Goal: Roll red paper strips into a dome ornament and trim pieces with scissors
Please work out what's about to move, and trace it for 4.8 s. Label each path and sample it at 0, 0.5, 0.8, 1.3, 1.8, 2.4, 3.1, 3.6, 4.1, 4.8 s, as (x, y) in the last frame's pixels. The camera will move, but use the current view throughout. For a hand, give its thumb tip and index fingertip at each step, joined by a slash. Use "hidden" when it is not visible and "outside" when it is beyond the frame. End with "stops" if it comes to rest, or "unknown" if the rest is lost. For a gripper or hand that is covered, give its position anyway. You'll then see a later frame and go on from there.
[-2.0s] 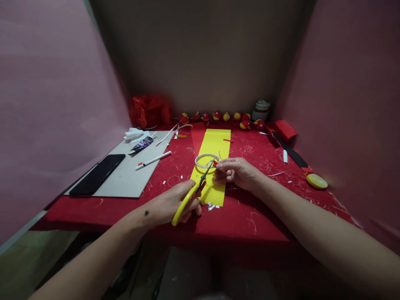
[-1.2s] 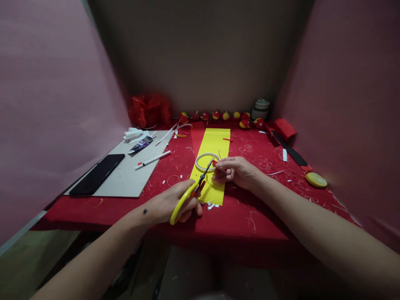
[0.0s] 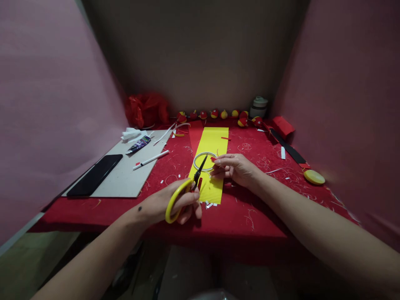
scissors with red and yellow handles: (189, 188) (155, 176) (149, 185) (143, 178) stops
thin white tape roll: (205, 162) (205, 162) (205, 162) (203, 162) (195, 163) (201, 164) (203, 145) stops
red coiled paper disc: (214, 160) (217, 157) (217, 157) (218, 155) (224, 147) (218, 150) (244, 130) (246, 129) (227, 140) (221, 150)
left hand: (205, 194)/(199, 206) (160, 180)/(148, 181) (164, 174)/(159, 173) (199, 168)/(200, 171) (198, 169)/(191, 173) (201, 172)/(191, 176) (209, 144)/(208, 145) unknown
right hand: (215, 163)/(216, 162) (218, 160)/(219, 160) (218, 159)/(219, 160) (219, 158)/(220, 157) (225, 149)/(225, 149) (220, 153)/(219, 150) (247, 131)/(246, 131) (251, 129)/(249, 128) (228, 147)/(226, 138) (217, 158)/(217, 143)

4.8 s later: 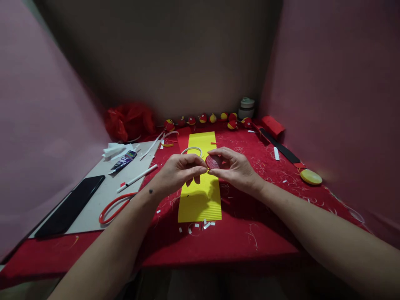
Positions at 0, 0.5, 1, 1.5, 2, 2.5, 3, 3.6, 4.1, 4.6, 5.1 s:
left hand: (207, 169)/(207, 172) (207, 173)/(206, 173) (209, 175)/(207, 172) stops

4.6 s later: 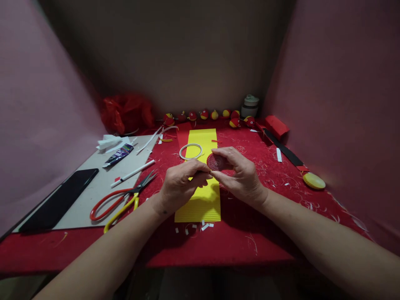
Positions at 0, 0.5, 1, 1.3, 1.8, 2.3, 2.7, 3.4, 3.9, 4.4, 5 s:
left hand: (211, 177)/(211, 175) (211, 176)/(211, 173) (211, 175)/(209, 171) (211, 175)/(210, 174) (215, 178)/(209, 173) (215, 178)/(207, 173) (215, 177)/(209, 173) (214, 179)/(207, 174) (215, 177)/(208, 174) (214, 178)/(206, 173) (200, 164)/(193, 170)

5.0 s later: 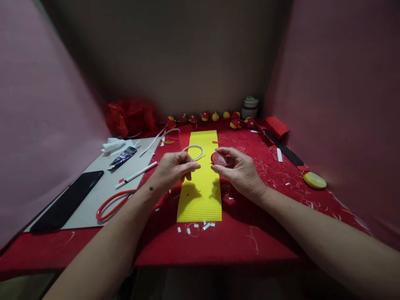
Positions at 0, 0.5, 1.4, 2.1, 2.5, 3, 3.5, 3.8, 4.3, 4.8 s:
red coiled paper disc: (219, 160) (215, 165) (209, 177) (256, 192) (248, 198) hidden hidden hidden hidden hidden
left hand: (201, 165)/(194, 171) (208, 171)/(206, 164) (209, 178)/(203, 172) (208, 168)/(202, 175) (207, 167)/(202, 175) (204, 164)/(201, 172) stops
right hand: (212, 167)/(215, 152) (209, 171)/(211, 157) (207, 184)/(204, 170) (251, 190)/(245, 179) (249, 183)/(242, 166) (225, 167)/(231, 151) (224, 164)/(231, 149) (223, 169)/(230, 151) (224, 173)/(231, 154) (231, 167)/(237, 147)

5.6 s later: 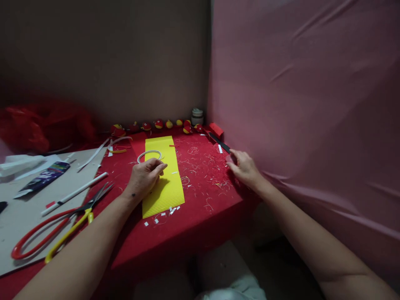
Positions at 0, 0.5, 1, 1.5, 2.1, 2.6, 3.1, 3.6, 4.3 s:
scissors with red and yellow handles: (70, 219) (70, 219) (70, 219) (70, 219) (70, 219) (79, 223) (100, 204) (115, 188) (111, 189)
yellow corrugated paper sheet: (162, 172) (162, 172) (162, 172) (160, 164) stops
left hand: (166, 166)/(164, 172) (165, 166)/(163, 171) (143, 168)/(139, 167) (144, 170)/(141, 169) unknown
right hand: (229, 162)/(227, 153) (237, 165)/(233, 157) (176, 205)/(172, 179) (171, 179)/(169, 177) (170, 164)/(168, 165) stops

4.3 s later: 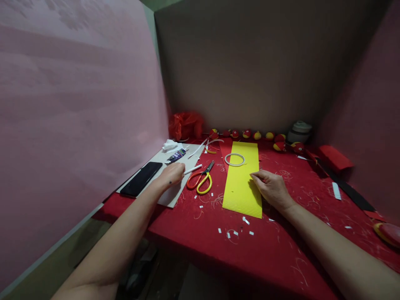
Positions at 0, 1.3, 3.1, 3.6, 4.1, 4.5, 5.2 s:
scissors with red and yellow handles: (202, 178) (202, 178) (202, 178) (202, 178) (202, 178) (206, 177) (213, 158)
white pen: (191, 170) (188, 165) (197, 173) (186, 163) (187, 160) (179, 168) (179, 168)
small red paper piece: hidden hidden (251, 176) (251, 176) (253, 177) (255, 171) (259, 169)
left hand: (182, 173)/(183, 175) (176, 176)/(174, 176) (189, 171)/(193, 170) (181, 166)/(183, 164) (182, 161)/(181, 160) (205, 173)/(201, 174) (220, 171)/(216, 168)
right hand: (254, 176)/(250, 178) (255, 175)/(251, 176) (252, 177)/(252, 178) (253, 178)/(252, 179) (254, 178)/(252, 177) (258, 174)/(254, 173) (260, 174)/(263, 170)

